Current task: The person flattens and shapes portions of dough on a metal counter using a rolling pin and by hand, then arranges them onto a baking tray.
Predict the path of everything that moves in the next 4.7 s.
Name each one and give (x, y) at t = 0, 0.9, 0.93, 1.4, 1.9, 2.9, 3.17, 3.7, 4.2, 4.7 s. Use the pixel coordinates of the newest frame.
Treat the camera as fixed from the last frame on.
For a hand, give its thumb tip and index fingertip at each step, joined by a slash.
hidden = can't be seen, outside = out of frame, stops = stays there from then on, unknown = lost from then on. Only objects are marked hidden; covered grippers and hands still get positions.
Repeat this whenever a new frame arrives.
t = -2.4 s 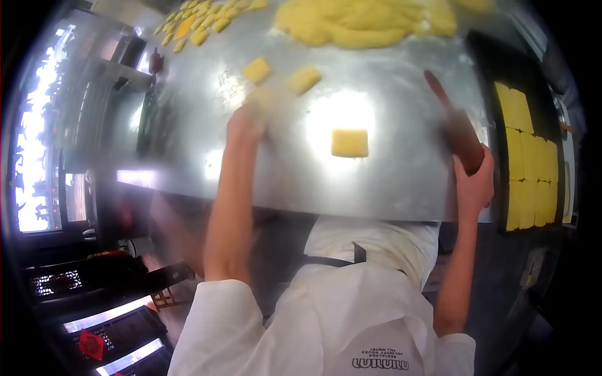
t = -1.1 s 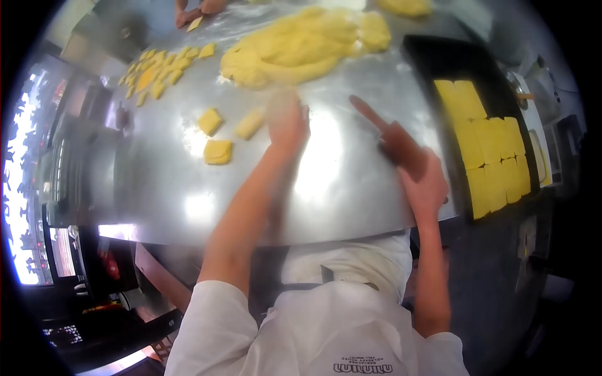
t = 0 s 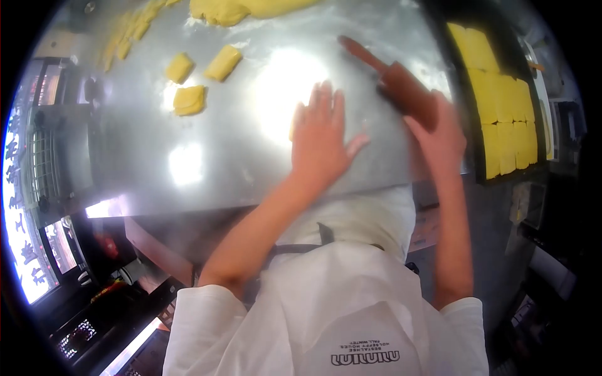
wooden rolling pin: (410, 95) (316, 105) (314, 97) (347, 90) (414, 98) (386, 111) (329, 102) (326, 142) (413, 91) (420, 109)
flat rectangular piece of yellow dough: (309, 125) (314, 120) (314, 120) (314, 120) (310, 109) (323, 126) (323, 126) (323, 126) (326, 130) (334, 118)
left hand: (365, 132)/(336, 89) (258, 96)/(252, 112) (258, 94)/(252, 111) (264, 69)/(258, 66) (320, 116)/(302, 110) (259, 95)/(254, 71) (278, 88)/(269, 95) (270, 121)/(261, 136) (320, 110)/(310, 90) (327, 139)/(330, 123)
right hand: (411, 118)/(437, 90) (323, 107)/(340, 71) (323, 105)/(339, 69) (369, 74)/(375, 71) (421, 117)/(439, 104) (388, 136)/(410, 105) (342, 104)/(359, 82) (336, 158)/(355, 110) (428, 105)/(436, 97) (423, 129)/(444, 115)

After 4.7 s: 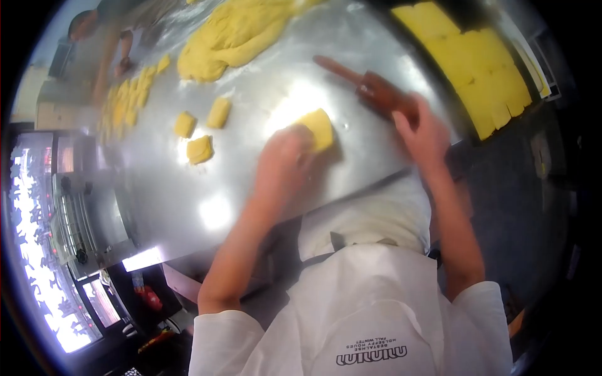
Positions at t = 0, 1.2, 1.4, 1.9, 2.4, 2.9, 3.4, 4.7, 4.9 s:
wooden rolling pin: (387, 99) (383, 103) (384, 105) (383, 105) (383, 106) (376, 107) (376, 106) (368, 106) (370, 107)
flat rectangular piece of yellow dough: (312, 133) hidden hidden (317, 144) stops
left hand: (311, 151)/(306, 137) (357, 140)/(321, 101) (350, 141)/(320, 103) (285, 194)/(260, 178) (287, 192)/(268, 172) (284, 191)/(266, 167) (281, 193)/(262, 171) (280, 197)/(259, 181) (280, 197)/(260, 181)
right hand: (396, 115)/(411, 95) (386, 126)/(407, 94) (389, 128)/(410, 95) (390, 131)/(411, 96) (390, 133)/(412, 96) (390, 135)/(403, 95) (388, 132)/(401, 94) (376, 134)/(394, 98) (378, 133)/(395, 98)

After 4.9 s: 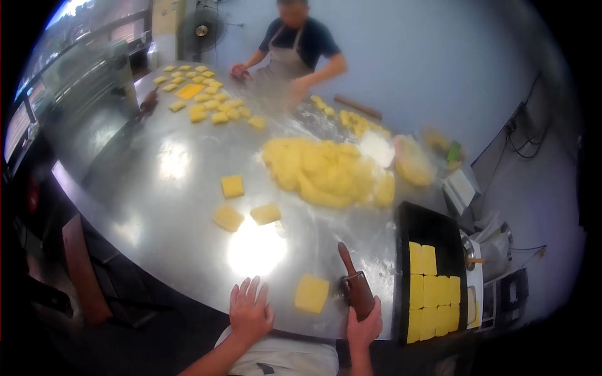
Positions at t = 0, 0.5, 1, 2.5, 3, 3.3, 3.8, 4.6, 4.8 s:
wooden rolling pin: (359, 294) (366, 289) (368, 289) (372, 291) (366, 287) (364, 288) (320, 282) (320, 301) (355, 291)
left hand: (267, 306)/(266, 287) (305, 286)/(304, 263) (321, 290)/(318, 279) (330, 295)/(335, 272) (335, 315)/(333, 287) (341, 315)/(336, 284) (281, 264)/(275, 262) (279, 283)/(265, 289) (306, 281)/(300, 267)
right hand: (352, 311)/(378, 298) (358, 304)/(380, 294) (361, 305)/(381, 294) (362, 307)/(380, 299) (359, 303)/(380, 293) (357, 302)/(378, 290) (336, 282)/(341, 268) (332, 310)/(341, 289) (372, 290)/(374, 283)

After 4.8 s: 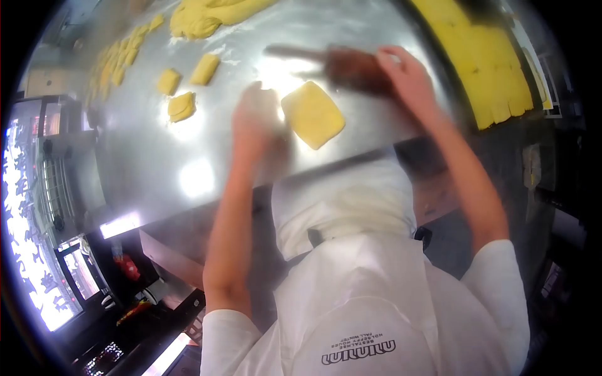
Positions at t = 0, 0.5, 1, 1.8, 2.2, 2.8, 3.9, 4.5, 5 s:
wooden rolling pin: (360, 71) (384, 69) (377, 75) (304, 122) (313, 121) (380, 72) (328, 112) (294, 88) (307, 141)
flat rectangular piece of yellow dough: (313, 115) (287, 107) (300, 121) (307, 123) (307, 123) (304, 116) stops
left hand: (276, 98)/(263, 88) (295, 112)/(282, 112) (357, 136)/(316, 88) (251, 125)/(251, 143) (266, 128)/(258, 142) (294, 110)/(278, 108) (229, 124)/(222, 111) (242, 94)/(239, 89) (257, 145)/(256, 157)
right hand: (379, 59)/(382, 50) (392, 85)/(409, 68) (381, 96)/(403, 66) (314, 123)/(315, 85) (330, 116)/(331, 79) (403, 72)/(407, 66) (345, 135)/(348, 88) (300, 55)/(310, 57) (319, 153)/(324, 111)

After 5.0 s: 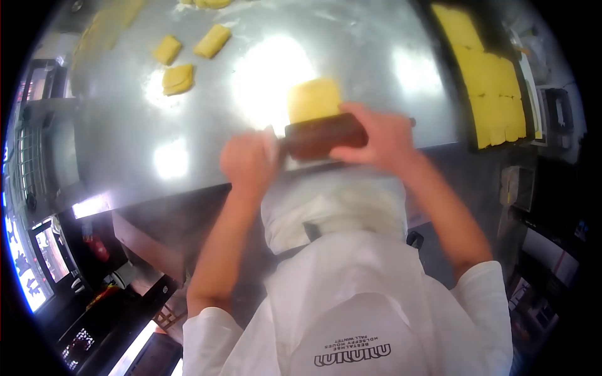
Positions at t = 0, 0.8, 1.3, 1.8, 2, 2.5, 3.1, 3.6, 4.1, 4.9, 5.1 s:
wooden rolling pin: (325, 136) (329, 140) (391, 60) stops
left hand: (267, 132)/(261, 145) (276, 132)/(271, 142) (364, 147)/(333, 101) (348, 136)/(312, 96) (263, 100)/(252, 84) (269, 98)/(263, 85) (273, 103)/(270, 94) (272, 137)/(273, 125) (289, 159)/(283, 136) (358, 131)/(327, 87) (370, 136)/(335, 89)
right hand: (335, 150)/(346, 109) (341, 156)/(353, 114) (403, 76)/(413, 69) (403, 76)/(418, 65) (386, 93)/(387, 73) (306, 80)/(302, 78) (312, 78)/(302, 82) (309, 153)/(325, 139) (320, 134)/(334, 128) (374, 118)/(378, 121) (386, 113)/(387, 115)

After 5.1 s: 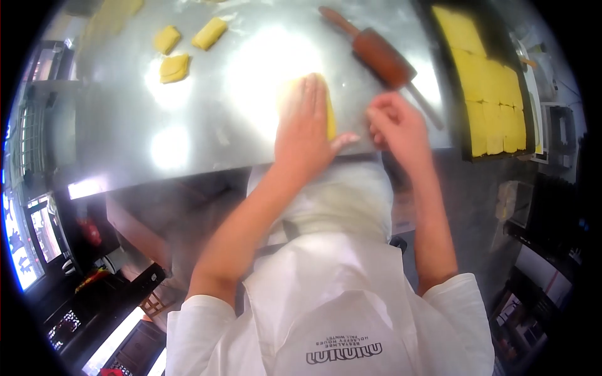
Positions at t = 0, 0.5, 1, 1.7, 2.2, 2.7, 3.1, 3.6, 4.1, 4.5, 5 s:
wooden rolling pin: (384, 59) (383, 58) (314, 99) (314, 135) (377, 56) stops
flat rectangular piece of yellow dough: (308, 110) (305, 111) (305, 111) (305, 111) (307, 109) (302, 110) (304, 112) (306, 108) (307, 112) (305, 113) (386, 107)
left hand: (354, 134)/(320, 84) (254, 108)/(241, 86) (245, 103)/(241, 115) (245, 127)/(242, 140) (338, 169)/(324, 111) (263, 134)/(245, 110) (257, 131)/(252, 110) (351, 151)/(325, 98) (299, 86)/(293, 63) (299, 91)/(290, 77) (375, 109)/(371, 97)
right hand: (371, 110)/(372, 112) (384, 82)/(409, 57) (322, 109)/(327, 76) (324, 151)/(328, 100) (388, 67)/(400, 62) (317, 101)/(329, 61) (291, 103)/(301, 64) (380, 103)/(378, 90) (377, 109)/(376, 96) (376, 109)/(375, 101) (425, 121)/(386, 122)

